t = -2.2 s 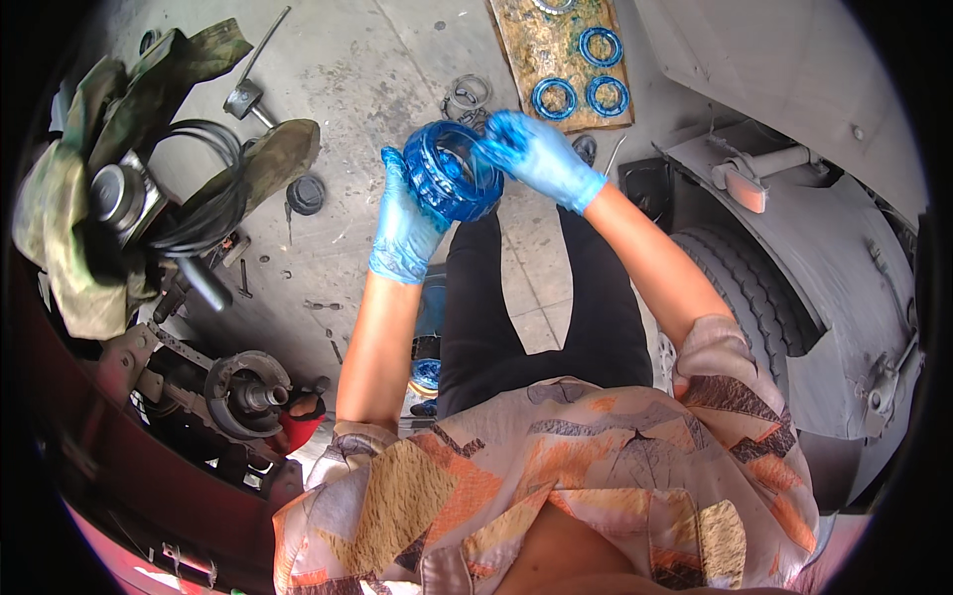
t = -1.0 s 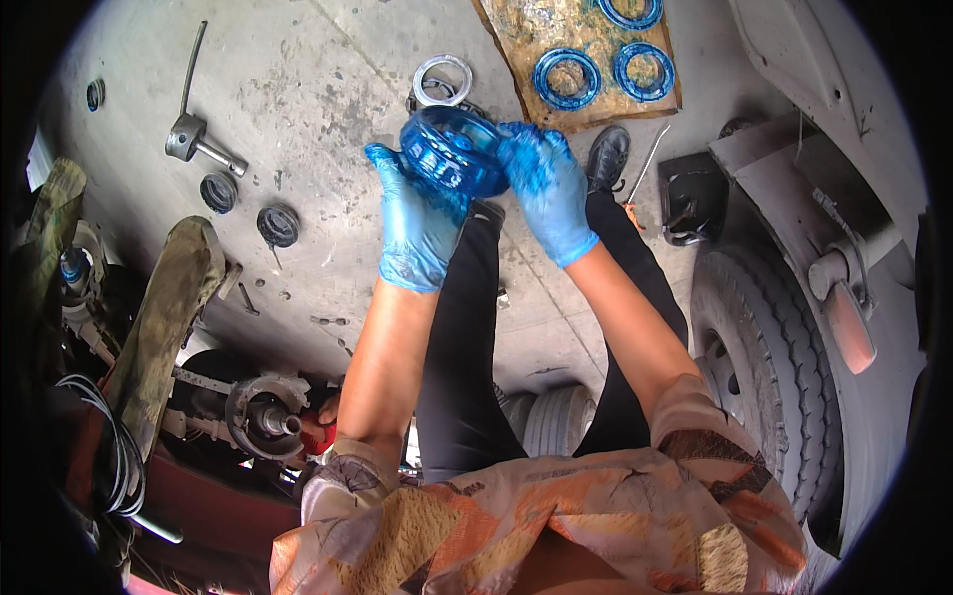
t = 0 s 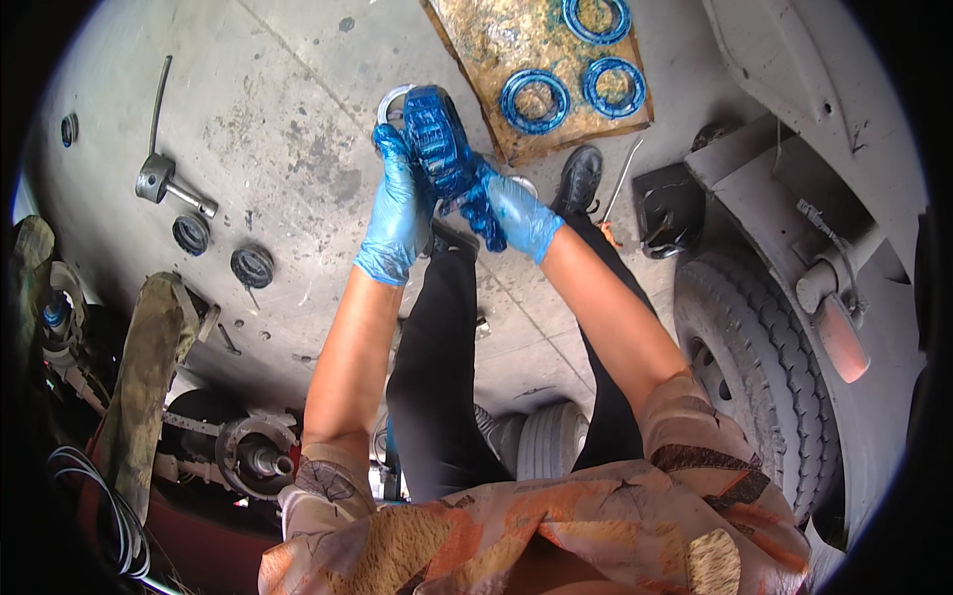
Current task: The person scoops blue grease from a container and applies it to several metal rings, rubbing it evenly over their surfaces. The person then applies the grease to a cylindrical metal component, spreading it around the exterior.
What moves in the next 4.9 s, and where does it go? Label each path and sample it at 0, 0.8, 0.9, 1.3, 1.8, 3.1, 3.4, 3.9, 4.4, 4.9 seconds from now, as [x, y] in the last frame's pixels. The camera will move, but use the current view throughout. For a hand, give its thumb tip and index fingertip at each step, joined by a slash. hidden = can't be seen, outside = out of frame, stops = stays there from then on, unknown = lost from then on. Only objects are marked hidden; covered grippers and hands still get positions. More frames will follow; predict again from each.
grease-coated tapered roller bearing: [438, 141] [485, 6] [486, 0] [486, 3] [489, 6] outside outside stops
left hand: [383, 130]/[445, 119] [493, 40]/[480, 17] [494, 34]/[481, 14] [486, 31]/[489, 19] [480, 31]/[491, 22] outside outside outside outside [465, 8]/[470, 11]
right hand: [469, 150]/[453, 184] [576, 124]/[544, 143] [579, 121]/[551, 139] [587, 118]/[555, 138] [584, 118]/[548, 132] [581, 113]/[556, 130] [573, 118]/[547, 135] [583, 110]/[559, 116] [616, 116]/[597, 109] [553, 130]/[532, 144]

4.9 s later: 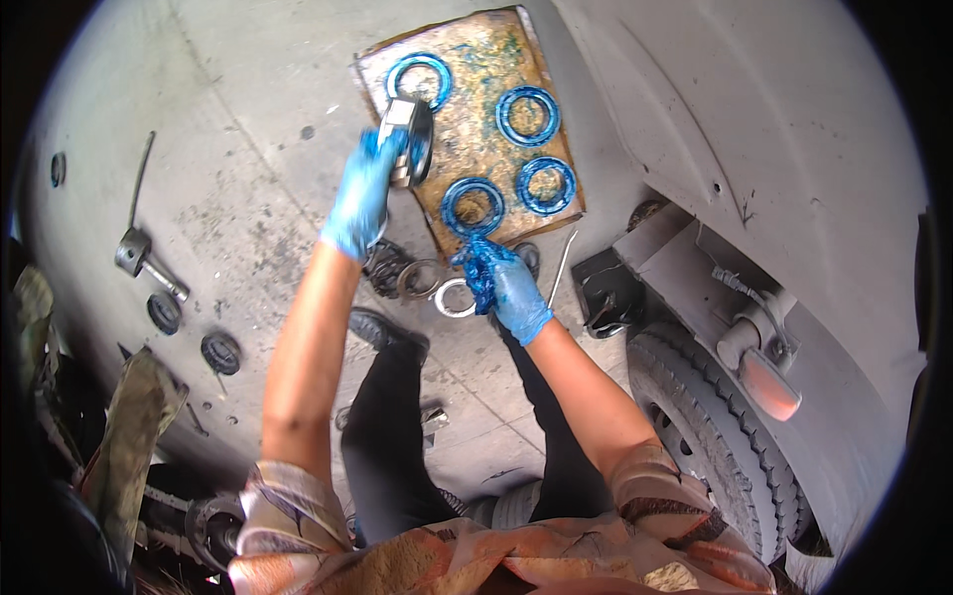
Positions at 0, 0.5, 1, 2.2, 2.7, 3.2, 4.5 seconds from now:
steel tapered roller bearing: [407, 141] [313, 480] [322, 567] [409, 589] [389, 547] [390, 533] [399, 524]
left hand: [397, 135]/[403, 134] [298, 468]/[305, 462] [310, 531]/[321, 513] [432, 544]/[420, 540] [411, 515]/[404, 519] [415, 506]/[406, 509] [441, 496]/[429, 494]
right hand: [476, 243]/[458, 257] [485, 346]/[475, 370] [542, 473]/[519, 494] [550, 506]/[552, 512] [526, 511]/[529, 521] [517, 511]/[526, 518] [470, 544]/[483, 547]

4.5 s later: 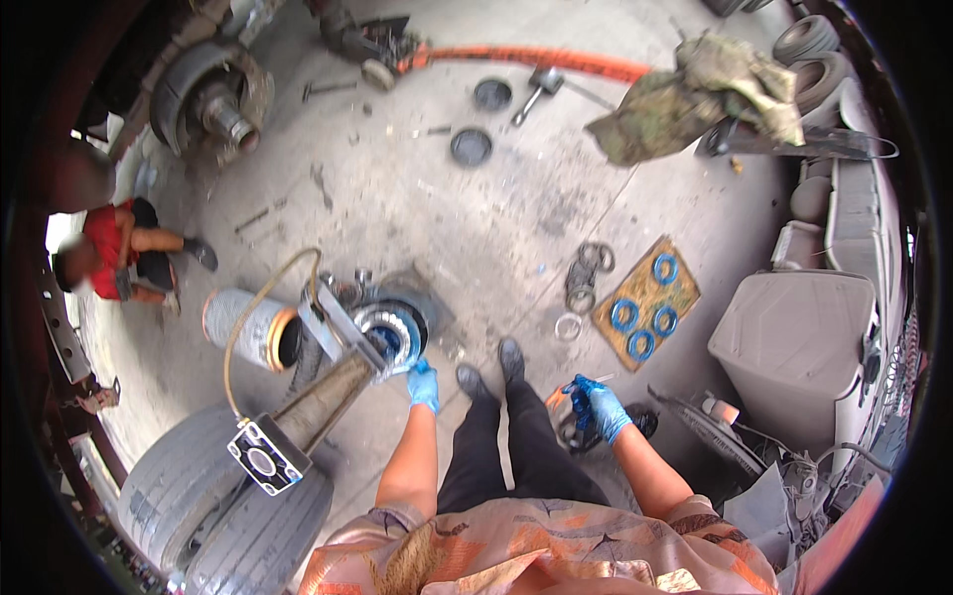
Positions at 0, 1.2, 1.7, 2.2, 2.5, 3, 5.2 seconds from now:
left hand: [430, 368]/[427, 356] [439, 429]/[440, 416] [330, 488]/[341, 499] [352, 502]/[365, 513] [356, 501]/[368, 511] [359, 491]/[371, 501] [348, 419]/[356, 423]
right hand: [578, 373]/[568, 389] [539, 334]/[546, 367] [622, 361]/[613, 378] [617, 390]/[608, 403] [596, 387]/[590, 404] [602, 395]/[596, 411] [476, 333]/[474, 339]

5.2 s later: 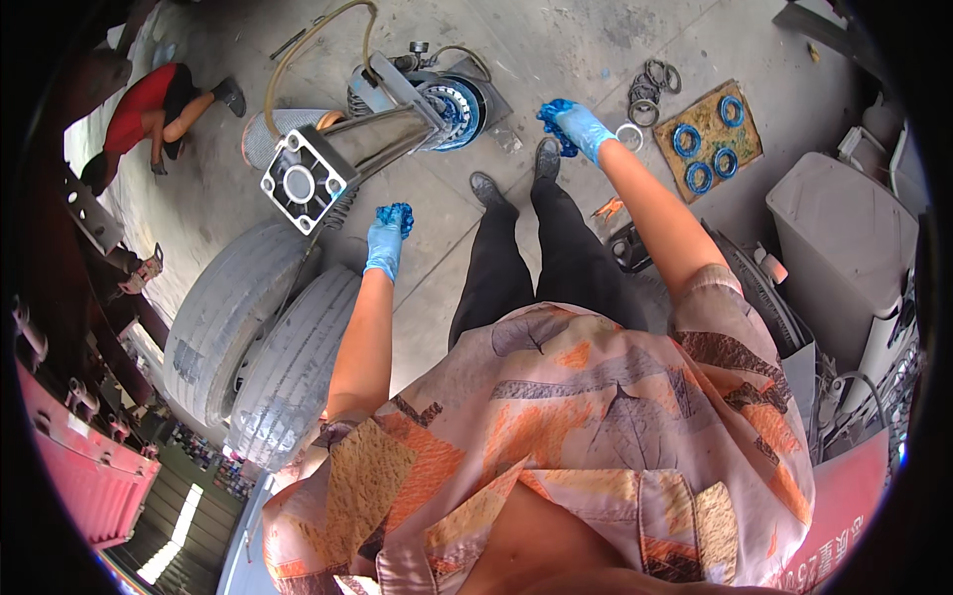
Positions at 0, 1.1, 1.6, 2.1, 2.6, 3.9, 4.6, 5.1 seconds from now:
left hand: [397, 205]/[406, 209] [397, 148]/[390, 138] [451, 160]/[445, 146] [434, 177]/[422, 162] [422, 194]/[411, 173] [425, 180]/[421, 166] [463, 143]/[455, 129] [456, 143]/[443, 131]
right hand: [542, 108]/[539, 116] [437, 86]/[441, 85] [474, 130]/[474, 131] [439, 133]/[435, 121] [445, 114]/[428, 113] [440, 149]/[437, 150] [488, 116]/[480, 114] [489, 126]/[482, 123]

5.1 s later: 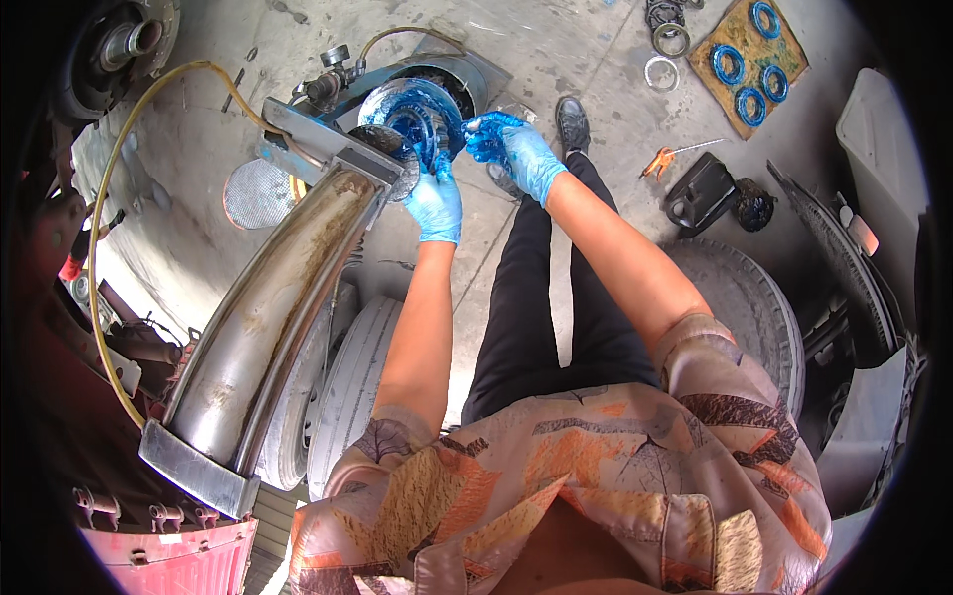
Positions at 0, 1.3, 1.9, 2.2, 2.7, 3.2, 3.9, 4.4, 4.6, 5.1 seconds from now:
steel tapered roller bearing: [411, 122] [441, 248] [541, 354] [608, 467] outside hidden hidden hidden hidden hidden
left hand: [446, 157]/[423, 146] [388, 258]/[414, 230] [368, 412]/[484, 315] outside/[588, 572] unknown
right hand: [480, 124]/[470, 123] [478, 192]/[474, 190] [591, 311]/[623, 249] [706, 432]/[808, 354] unknown

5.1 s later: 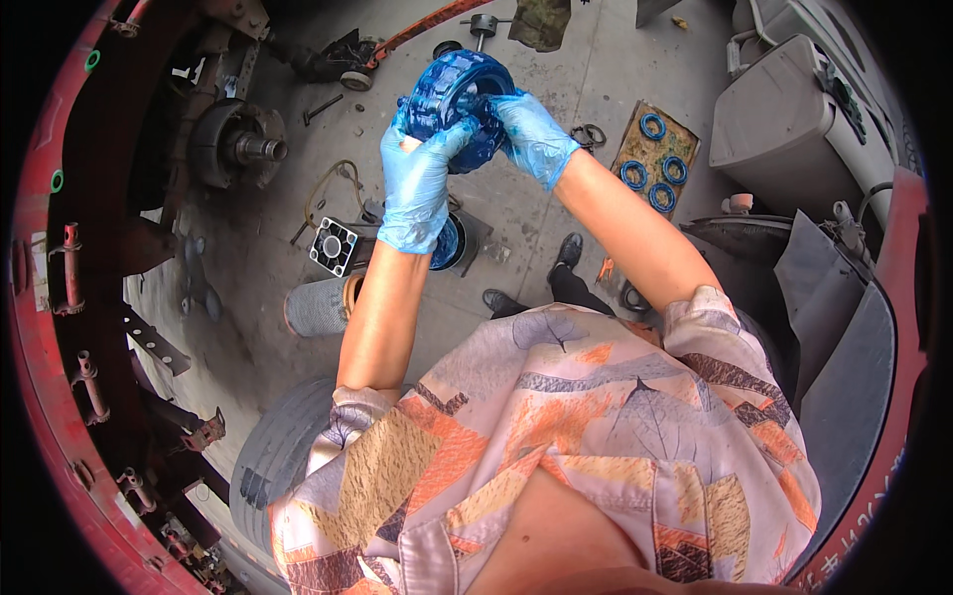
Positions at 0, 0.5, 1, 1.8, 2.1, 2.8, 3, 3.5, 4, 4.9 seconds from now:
steel tapered roller bearing: [459, 110] [416, 129] [428, 135] [439, 161] [457, 165] [476, 162] [482, 161] [483, 145] [514, 153] [555, 118]
left hand: [471, 127]/[457, 95] [385, 141]/[391, 137] [415, 141]/[423, 115] [398, 133]/[440, 114] [384, 132]/[455, 121] [442, 135]/[470, 128] [447, 131]/[470, 124] [440, 118]/[476, 116] [464, 105]/[520, 120] [502, 81]/[557, 96]
right hand: [478, 99]/[466, 95] [524, 101]/[505, 98] [435, 126]/[432, 116] [425, 146]/[408, 123] [451, 189]/[429, 128] [485, 116]/[464, 114] [494, 133]/[475, 124] [509, 162]/[499, 152] [506, 113]/[502, 127] [554, 131]/[544, 93]

